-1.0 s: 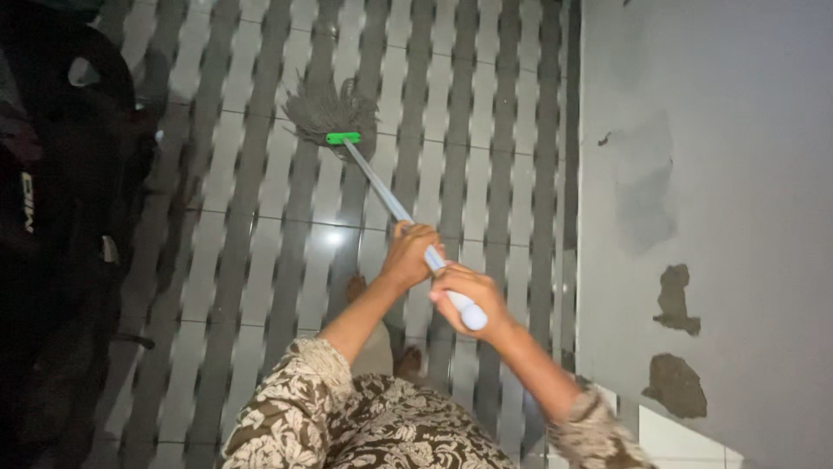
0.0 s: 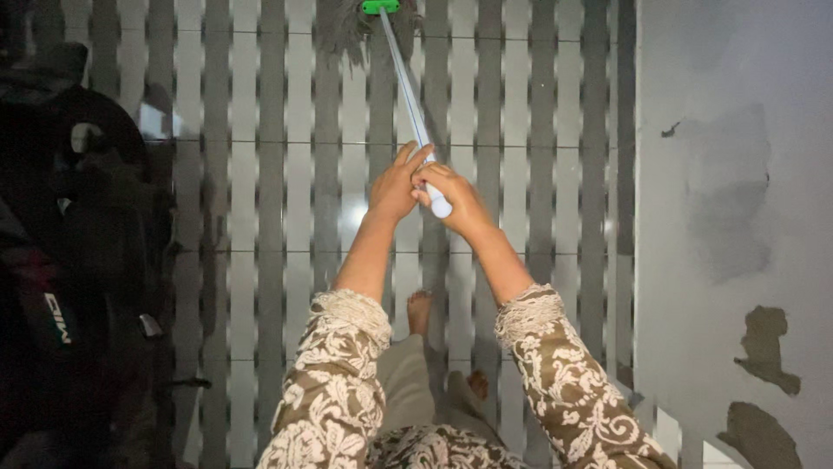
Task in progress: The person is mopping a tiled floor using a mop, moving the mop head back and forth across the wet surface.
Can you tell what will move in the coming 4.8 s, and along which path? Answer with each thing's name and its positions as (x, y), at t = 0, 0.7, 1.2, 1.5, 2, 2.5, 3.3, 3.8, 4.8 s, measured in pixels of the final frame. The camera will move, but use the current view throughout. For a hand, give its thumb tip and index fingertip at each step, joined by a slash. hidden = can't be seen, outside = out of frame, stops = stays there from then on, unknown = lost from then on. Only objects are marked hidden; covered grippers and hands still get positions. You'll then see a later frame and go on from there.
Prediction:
string mop with green clamp and pale handle: (406, 91) (511, 294) (581, 286) (553, 157) (635, 177) (739, 284) (433, 344) (454, 342) (648, 447)
left hand: (416, 190)/(430, 148) (532, 342)/(530, 326) (603, 332)/(593, 329) (554, 228)/(556, 200) (624, 230)/(640, 218) (724, 327)/(712, 324) (452, 362)/(445, 363) (486, 358)/(489, 356) (634, 463)/(627, 456)
right hand: (415, 195)/(419, 184) (560, 438)/(566, 435) (636, 429)/(643, 428) (589, 276)/(592, 271) (694, 300)/(694, 292) (764, 414)/(779, 413) outside outside outside

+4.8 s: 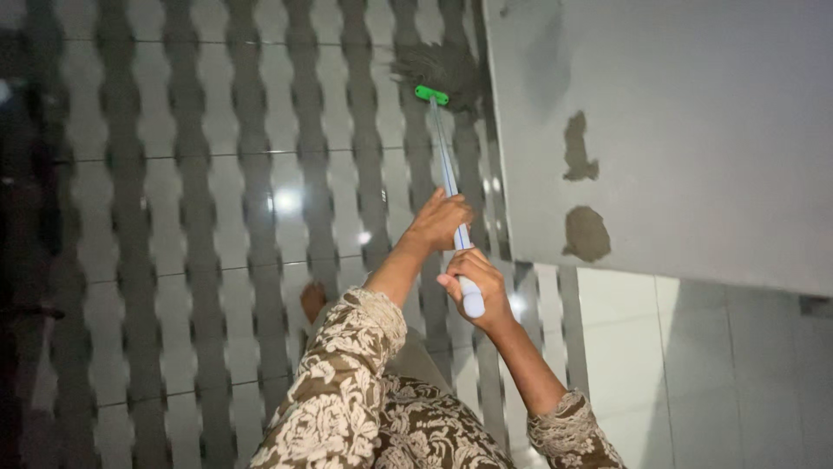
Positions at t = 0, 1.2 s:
string mop with green clamp and pale handle: (449, 180) outside
left hand: (464, 236)/(458, 232) (59, 241)/(52, 235)
right hand: (437, 276)/(452, 276) outside

